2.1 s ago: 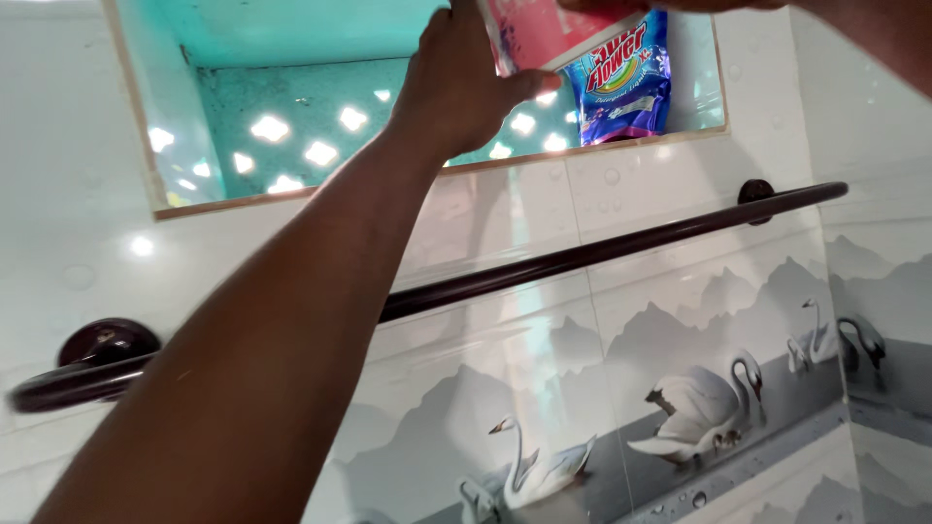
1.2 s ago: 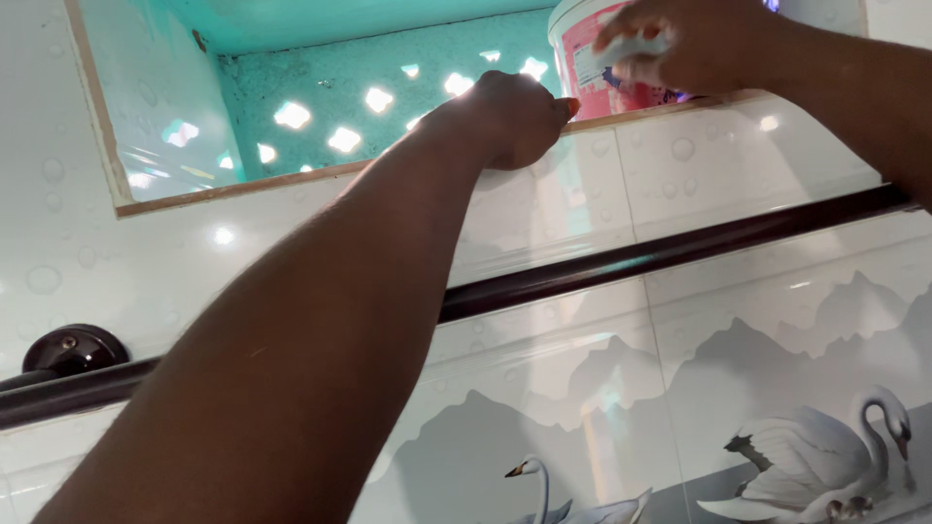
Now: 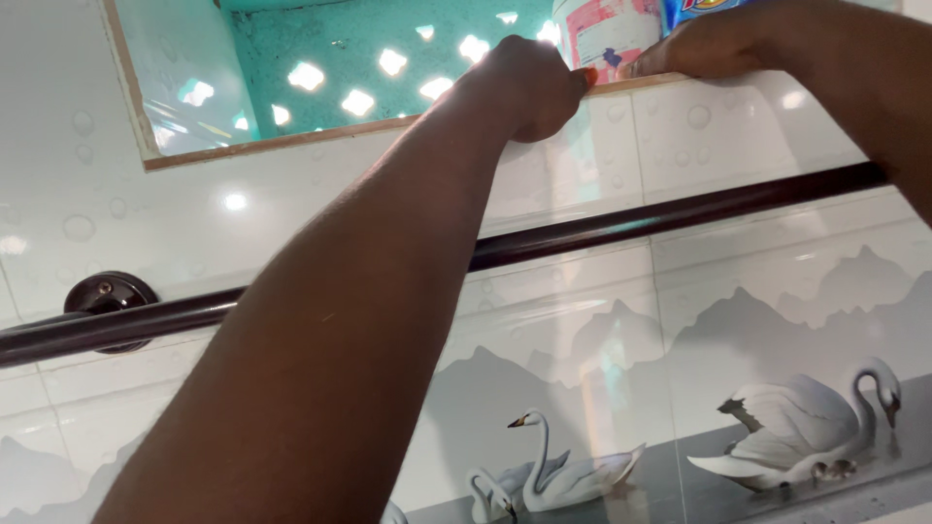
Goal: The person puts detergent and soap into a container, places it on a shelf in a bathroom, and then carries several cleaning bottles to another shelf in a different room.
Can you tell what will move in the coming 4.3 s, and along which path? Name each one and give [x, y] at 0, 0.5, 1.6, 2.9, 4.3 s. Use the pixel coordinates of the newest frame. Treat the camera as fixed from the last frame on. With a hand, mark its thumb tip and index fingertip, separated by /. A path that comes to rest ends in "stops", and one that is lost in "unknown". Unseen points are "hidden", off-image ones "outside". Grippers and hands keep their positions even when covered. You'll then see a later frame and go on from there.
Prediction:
left hand: [587, 79]/[553, 87] [584, 102]/[545, 118] outside unknown
right hand: [632, 64]/[647, 65] [665, 65]/[690, 48] unknown

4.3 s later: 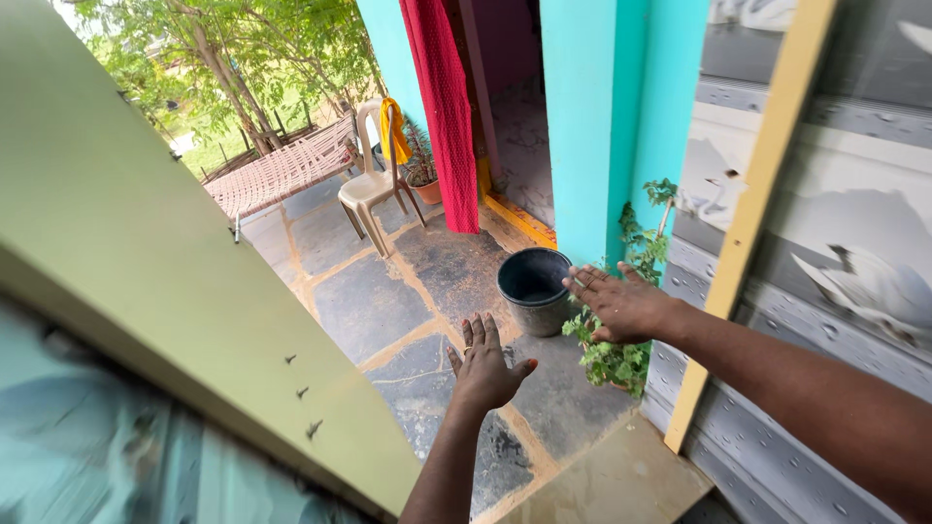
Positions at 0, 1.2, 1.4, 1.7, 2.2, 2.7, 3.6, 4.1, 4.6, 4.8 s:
left hand: [536, 364]/[484, 316] [414, 217]/[382, 201] [415, 213]/[385, 198] [421, 201]/[394, 185] [427, 186]/[401, 173] [411, 202]/[390, 189] [398, 153]/[383, 142] [412, 128]/[405, 115] [459, 104]/[460, 91] [483, 93]/[485, 80]
right hand: [597, 339]/[569, 279] [443, 204]/[432, 173] [446, 204]/[437, 175] [451, 190]/[444, 163] [463, 181]/[456, 157] [434, 191]/[432, 170] [421, 141]/[421, 123] [438, 125]/[444, 108] [484, 106]/[495, 91] [506, 93]/[518, 79]

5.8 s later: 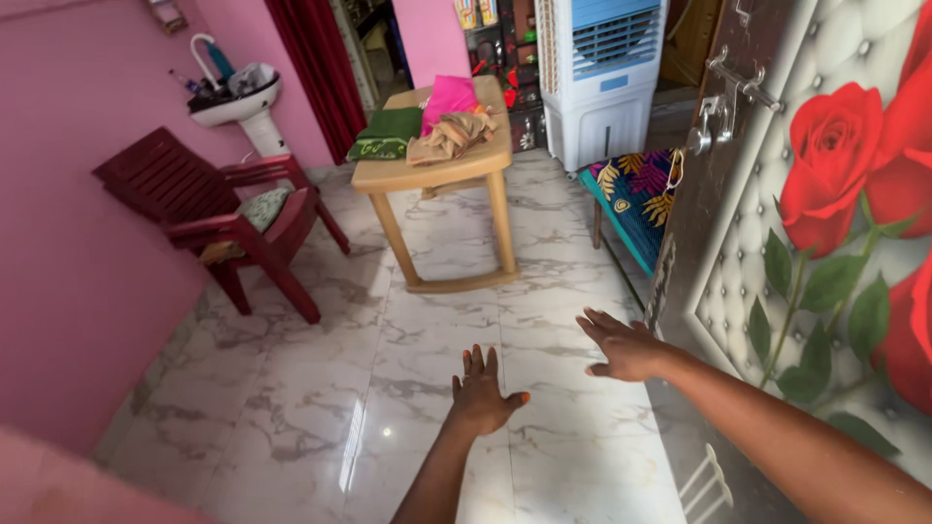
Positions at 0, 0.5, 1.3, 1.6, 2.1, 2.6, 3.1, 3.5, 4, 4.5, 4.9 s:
left hand: [527, 396]/[485, 346] [526, 286]/[498, 254] [500, 167]/[482, 147] [497, 138]/[486, 120] [542, 113]/[537, 96] [571, 85]/[566, 73] [584, 63]/[582, 51] [597, 49]/[596, 39] [619, 31]/[619, 21] [647, 27]/[655, 16] [654, 27]/[667, 17]
right hand: [590, 373]/[582, 316] [582, 261]/[577, 218] [538, 160]/[539, 134] [540, 139]/[549, 115] [585, 116]/[599, 94] [608, 91]/[618, 72] [622, 65]/[636, 47] [636, 56]/[650, 41] [652, 36]/[667, 21] [674, 33]/[697, 21] [682, 42]/[707, 29]

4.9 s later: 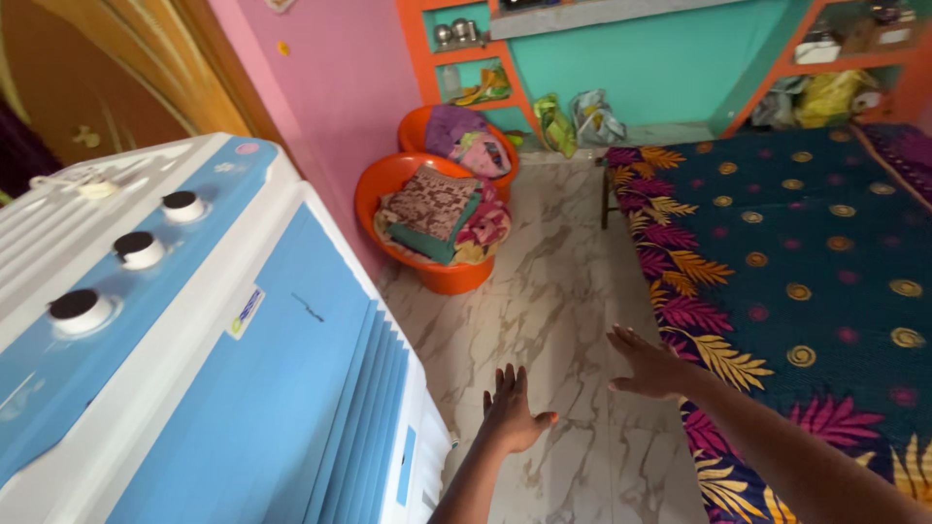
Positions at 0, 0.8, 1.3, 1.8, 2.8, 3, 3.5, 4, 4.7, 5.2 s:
left hand: [556, 418]/[518, 366] [567, 270]/[539, 234] [560, 211]/[538, 186] [547, 148]/[534, 129] [544, 84]/[530, 74] [531, 74]/[518, 66] [519, 68]/[507, 60] [501, 56]/[485, 50] [463, 63]/[447, 62] [447, 64]/[431, 64]
right hand: [614, 388]/[611, 332] [632, 269]/[631, 230] [609, 205]/[610, 173] [596, 150]/[602, 127] [584, 88]/[587, 73] [574, 82]/[577, 68] [558, 65]/[561, 53] [532, 55]/[529, 45] [477, 65]/[470, 56] [454, 66]/[445, 60]

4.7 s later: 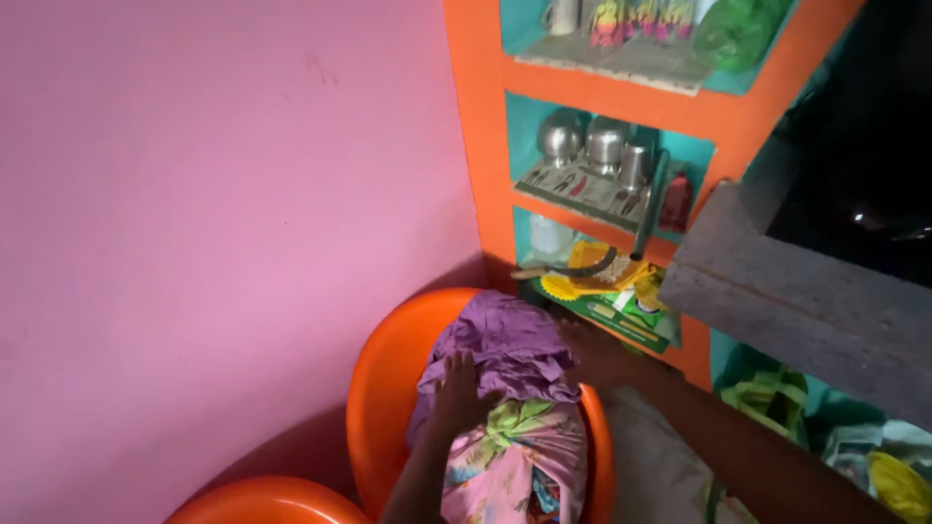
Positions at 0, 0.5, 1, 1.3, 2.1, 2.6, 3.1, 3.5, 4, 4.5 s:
translucent white jug with orange cap: [549, 233] [549, 233] [549, 233] [549, 233] [537, 240] [517, 265] [482, 310] [524, 326] [648, 400] [834, 477]
left hand: [504, 401]/[467, 357] [473, 350]/[436, 322] [483, 319]/[451, 305] [481, 320]/[451, 309] [474, 326]/[446, 317] [468, 337]/[439, 325] [460, 316]/[442, 309] [497, 297]/[483, 293] [620, 315]/[605, 311] [854, 388]/[818, 377]
right hand: [564, 381]/[561, 329] [515, 319]/[509, 278] [512, 270]/[527, 241] [526, 249]/[543, 220] [534, 242]/[536, 234] [523, 246]/[517, 246] [488, 276]/[487, 271] [514, 272]/[516, 277] [649, 335]/[642, 331] outside/[921, 353]

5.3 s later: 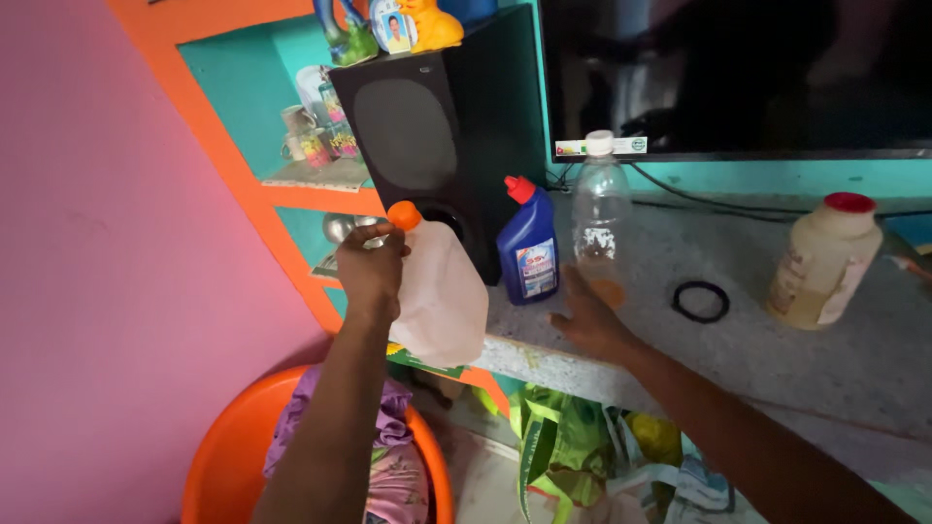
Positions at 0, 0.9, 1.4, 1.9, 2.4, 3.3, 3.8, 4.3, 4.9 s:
translucent white jug with orange cap: [435, 291] [450, 269] [451, 268] [417, 305] outside hidden hidden hidden hidden
blue toilet cleaner bottle with red cap: [529, 247] [522, 253] [517, 261] [488, 273] [318, 375] outside hidden hidden hidden
left hand: [399, 233]/[391, 229] [420, 217]/[413, 208] [423, 221]/[413, 208] [374, 270]/[363, 259] [151, 503]/[134, 495] unknown
right hand: [548, 320]/[562, 268] [514, 289]/[531, 255] [512, 299]/[516, 280] [484, 307]/[491, 291] [323, 419]/[324, 389] outside unknown

